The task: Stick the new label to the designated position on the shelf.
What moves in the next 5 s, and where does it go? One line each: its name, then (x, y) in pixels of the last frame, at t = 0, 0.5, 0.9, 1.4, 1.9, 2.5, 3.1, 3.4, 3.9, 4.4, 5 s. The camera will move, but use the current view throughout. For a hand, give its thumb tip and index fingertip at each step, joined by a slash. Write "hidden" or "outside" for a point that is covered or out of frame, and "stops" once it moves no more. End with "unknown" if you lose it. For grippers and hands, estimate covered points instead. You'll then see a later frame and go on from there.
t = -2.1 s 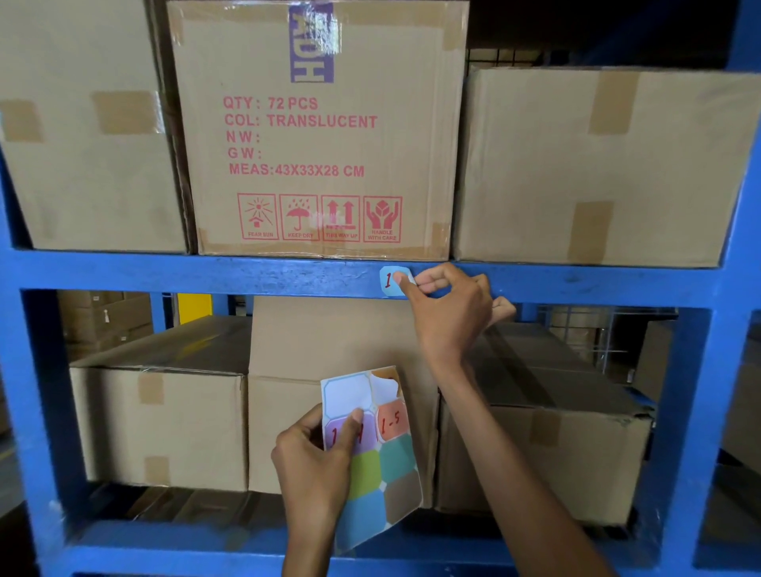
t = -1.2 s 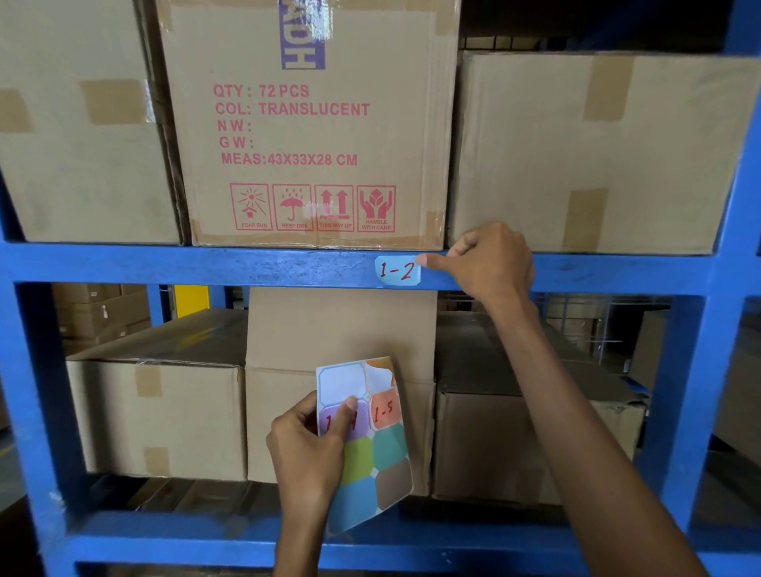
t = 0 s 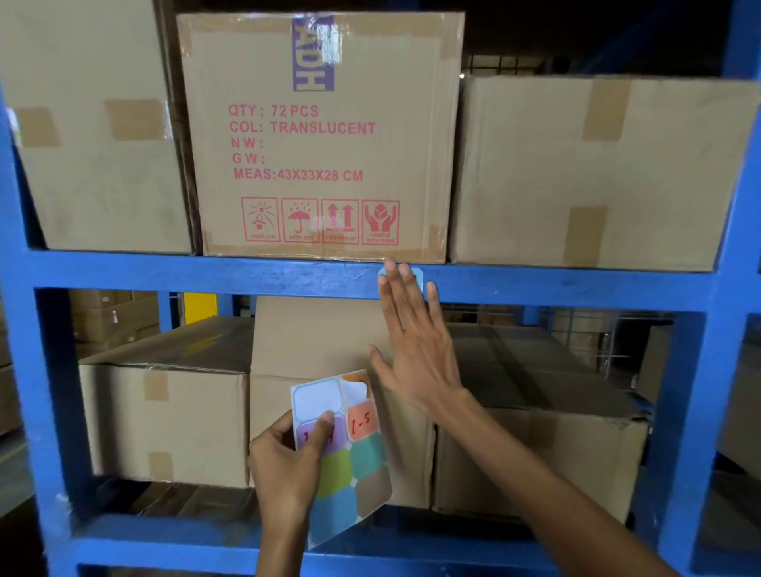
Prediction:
multicolored sticker sheet: (341, 454) (358, 435) (373, 424) (380, 434) (376, 445) (333, 476) (256, 565) outside outside outside outside
purple label marked 1-4: (321, 434) (340, 419) (353, 413) (365, 424) (363, 434) (376, 513) outside (359, 575) (362, 571) stops
orange label marked 1-3: (356, 378) (375, 358) (394, 351) (408, 364) (402, 372) (348, 409) (289, 506) (298, 528) (292, 535) (291, 535) (302, 538)
coral label marked 1-5: (363, 421) (382, 399) (396, 393) (403, 415) (405, 403) (351, 440) (287, 550) (296, 574) outside outside outside
left hand: (330, 415)/(330, 421) (329, 385)/(339, 402) (341, 377)/(357, 388) (359, 386)/(375, 395) (359, 394)/(369, 404) (295, 440)/(306, 447) (229, 533)/(241, 537) (237, 552)/(248, 553) (230, 562)/(243, 565) (228, 563)/(241, 567) (240, 566)/(252, 565)
right hand: (378, 344)/(391, 274) (411, 338)/(399, 282) (414, 387)/(409, 375) (385, 418)/(398, 396) (388, 432)/(392, 428) (395, 509)/(411, 510) outside outside (372, 570)/(385, 573) (375, 568)/outside outside/(380, 575)

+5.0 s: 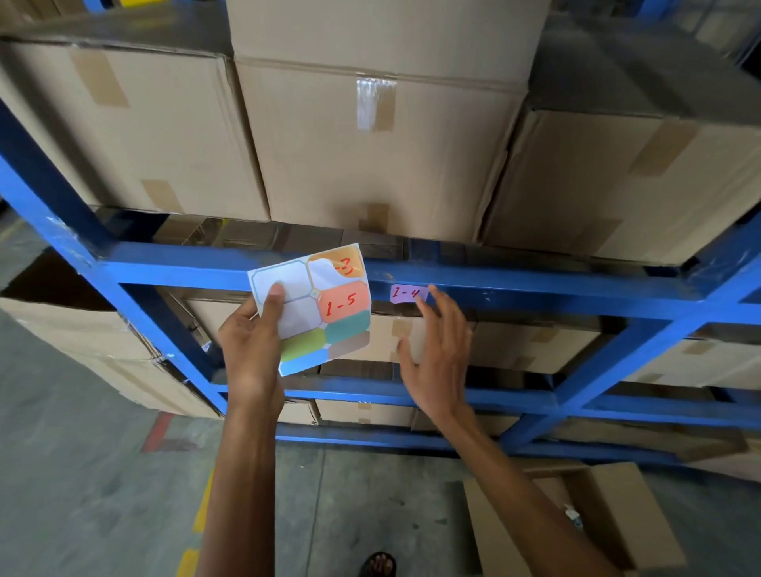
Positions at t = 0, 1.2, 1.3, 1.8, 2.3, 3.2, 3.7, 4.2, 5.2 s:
multicolored sticker sheet: (314, 309) (355, 330) (373, 327) (462, 321) (526, 320) outside outside outside outside
orange label marked 1-3: (341, 263) (390, 269) (413, 269) (529, 255) (683, 260) outside outside outside outside
coral label marked 1-5: (344, 302) (384, 308) (403, 309) (492, 307) (563, 311) outside outside outside outside
left hand: (277, 284)/(291, 284) (314, 280)/(328, 284) (336, 276)/(351, 283) (438, 255)/(452, 260) (514, 253)/(522, 264) outside outside outside outside
right hand: (403, 333)/(422, 297) (434, 323)/(425, 298) (463, 295)/(454, 275) (517, 270)/(521, 270) (683, 266)/(676, 261) outside outside outside outside

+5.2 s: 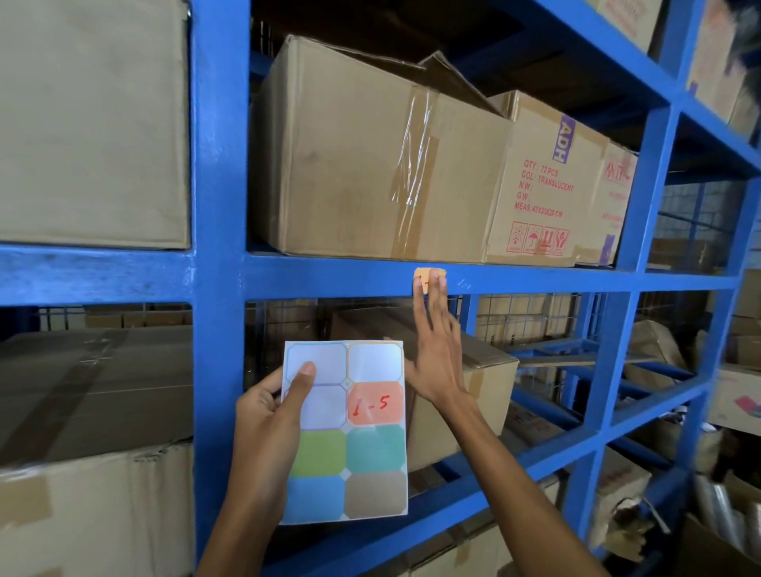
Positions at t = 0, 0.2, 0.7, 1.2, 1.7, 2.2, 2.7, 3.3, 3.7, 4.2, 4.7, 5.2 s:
multicolored sticker sheet: (346, 429) (343, 432) (330, 461) (295, 508) (282, 536) (262, 539) (261, 575) outside outside outside outside outside
coral label marked 1-5: (376, 403) (372, 406) (361, 428) (332, 457) (323, 480) (310, 483) (396, 496) (418, 530) stops
left hand: (309, 366)/(325, 368) (306, 368)/(322, 369) (287, 393)/(305, 394) (245, 438)/(264, 439) (278, 503)/(280, 456) (277, 505)/(276, 469) (263, 526)/(250, 511) outside outside outside/(277, 576) outside outside
right hand: (383, 336)/(422, 279) (385, 332)/(424, 275) (383, 354)/(409, 293) (355, 463)/(354, 435) (329, 484)/(331, 458) (313, 505)/(307, 495) (413, 517)/(405, 519) (427, 556)/(427, 558) (417, 560)/(417, 560) (400, 564)/(404, 552) (371, 556)/(417, 526) outside/(409, 533)

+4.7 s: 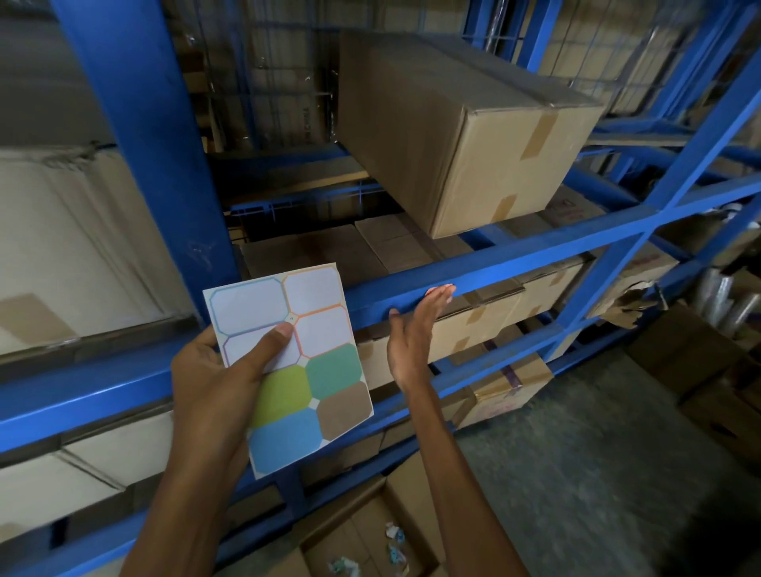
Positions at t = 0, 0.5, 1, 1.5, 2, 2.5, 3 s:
multicolored sticker sheet: (293, 366) (293, 363) (289, 356) (278, 366) (270, 383) (366, 446) hidden
left hand: (286, 330)/(268, 314) (286, 328)/(270, 313) (280, 319)/(266, 305) (271, 330)/(255, 315) (263, 343)/(251, 330) (347, 407)/(350, 390) unknown
right hand: (394, 308)/(445, 285) (381, 326)/(436, 291) (382, 335)/(429, 291) (397, 336)/(442, 292) (373, 335)/(388, 306) (443, 444)/(439, 451) unknown

